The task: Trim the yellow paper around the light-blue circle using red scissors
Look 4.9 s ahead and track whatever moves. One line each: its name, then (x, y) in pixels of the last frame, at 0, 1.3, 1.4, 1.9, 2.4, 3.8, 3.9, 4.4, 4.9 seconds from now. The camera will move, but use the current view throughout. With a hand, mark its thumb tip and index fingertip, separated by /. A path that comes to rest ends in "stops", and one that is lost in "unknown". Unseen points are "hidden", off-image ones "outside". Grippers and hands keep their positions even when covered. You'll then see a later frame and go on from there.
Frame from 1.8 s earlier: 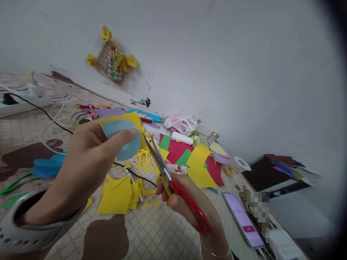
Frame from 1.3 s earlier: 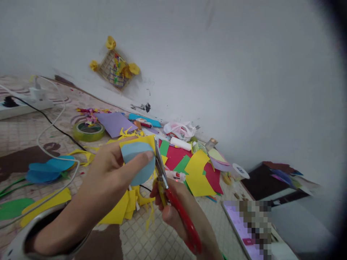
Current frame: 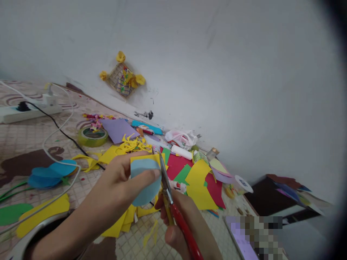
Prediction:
red-handled scissors: (171, 201) (173, 202) (173, 202) (174, 202) (174, 202) (208, 214) (219, 208) (199, 179) (203, 177)
light-blue paper circle: (146, 181) (146, 182) (145, 182) (145, 183) (144, 183) (140, 186) (142, 188) (159, 203) (161, 198)
yellow paper piece: (151, 158) (150, 158) (150, 158) (151, 158) (151, 159) (156, 170) (158, 171) (165, 196) (170, 185)
left hand: (165, 181)/(155, 185) (167, 185)/(162, 186) (166, 186)/(162, 186) (163, 182)/(157, 186) (162, 183)/(159, 184) (158, 181)/(148, 193) (160, 185)/(149, 197) (167, 211)/(166, 217) (177, 194)/(171, 206)
right hand: (164, 240)/(156, 212) (169, 245)/(160, 200) (170, 243)/(162, 203) (171, 243)/(163, 209) (169, 243)/(165, 212) (216, 259)/(195, 214) (224, 247)/(203, 213) (168, 204)/(176, 199) (171, 188)/(179, 186)

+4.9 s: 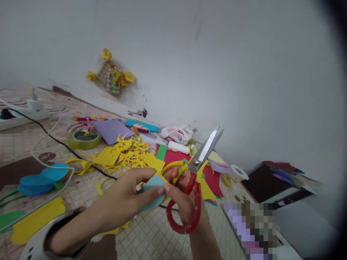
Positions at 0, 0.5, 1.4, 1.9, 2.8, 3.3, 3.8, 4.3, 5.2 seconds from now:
red-handled scissors: (194, 168) (151, 195) (156, 197) (159, 194) (160, 196) (161, 195) (161, 194) (162, 193) hidden
light-blue paper circle: (153, 192) (106, 151) (109, 158) (130, 172) (127, 173) (126, 173) (127, 173) (126, 173) (152, 202)
yellow paper piece: (162, 179) (122, 139) (125, 142) (136, 154) (133, 154) (132, 153) (132, 152) (131, 151) hidden
left hand: (168, 187)/(163, 199) (124, 139)/(118, 150) (128, 144)/(125, 153) (146, 162)/(134, 178) (147, 170)/(141, 179) (147, 170)/(137, 179) (146, 165)/(137, 177) (147, 170)/(143, 175) (162, 202)/(155, 214)
right hand: (163, 182)/(171, 179) (131, 235)/(136, 204) (153, 220)/(143, 210) (145, 234)/(142, 201) (150, 232)/(141, 202) (149, 226)/(148, 211) (153, 225)/(154, 211) (154, 225)/(156, 209) unknown

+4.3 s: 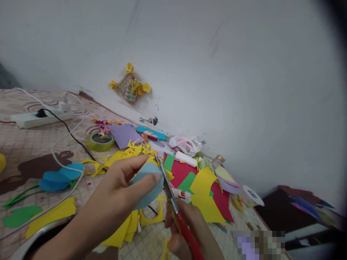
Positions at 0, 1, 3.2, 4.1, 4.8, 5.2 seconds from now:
red-handled scissors: (175, 209) hidden (171, 209) (172, 209) (187, 218) (196, 224)
light-blue paper circle: (147, 183) (164, 217) hidden (146, 184) (149, 194) (153, 206)
left hand: (167, 183)/(164, 189) (174, 219)/(166, 231) unknown

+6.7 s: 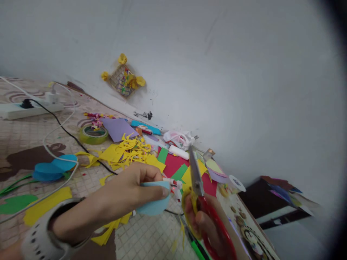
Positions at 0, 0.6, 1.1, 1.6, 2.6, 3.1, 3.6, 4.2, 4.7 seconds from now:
red-handled scissors: (200, 196) (184, 205) (172, 211) (170, 216) (176, 221) (175, 220) (173, 218) (183, 196) (193, 196)
light-blue paper circle: (154, 198) outside (140, 235) (142, 238) (150, 244) (148, 244) (147, 243) (158, 215) (167, 213)
yellow paper piece: hidden outside (41, 204) (50, 209) stops
yellow paper offcut: hidden (105, 236) (105, 236) (105, 236) (123, 209) (117, 182) (127, 168) hidden hidden
left hand: (175, 191)/(157, 197) (119, 258)/outside (66, 197)/(66, 188) (112, 220)/(118, 205) (123, 197)/(126, 187) (111, 188)/(114, 179) (127, 167)/(126, 160) (140, 180)/(140, 172) (153, 178)/(152, 172)

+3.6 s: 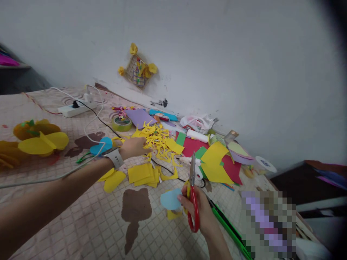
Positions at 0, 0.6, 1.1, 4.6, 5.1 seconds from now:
red-handled scissors: (192, 185) (200, 170) (211, 171) (215, 131) (213, 134)
light-blue paper circle: (171, 199) (179, 183) (187, 183) (183, 137) (182, 142)
left hand: (150, 148)/(148, 142) (162, 158)/(161, 152) (172, 156)/(172, 152) (180, 138)/(173, 147) (182, 141)/(170, 145)
right hand: (175, 194)/(181, 194) (184, 175)/(187, 179) (191, 177)/(193, 180) (192, 135)/(198, 138) (187, 137)/(195, 140)

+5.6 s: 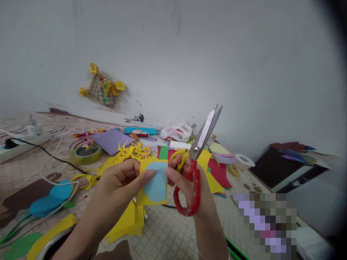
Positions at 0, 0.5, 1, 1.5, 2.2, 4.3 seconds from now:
light-blue paper circle: (156, 181) (157, 184) (155, 181) (155, 181) (155, 182) (116, 183)
yellow paper piece: (152, 183) (153, 184) (152, 179) (152, 181) (153, 182) (111, 163)
left hand: (155, 173)/(142, 183) (159, 173)/(145, 182) (169, 175)/(163, 178) (172, 178)/(165, 182) (172, 186)/(166, 181) (138, 172)/(132, 175)

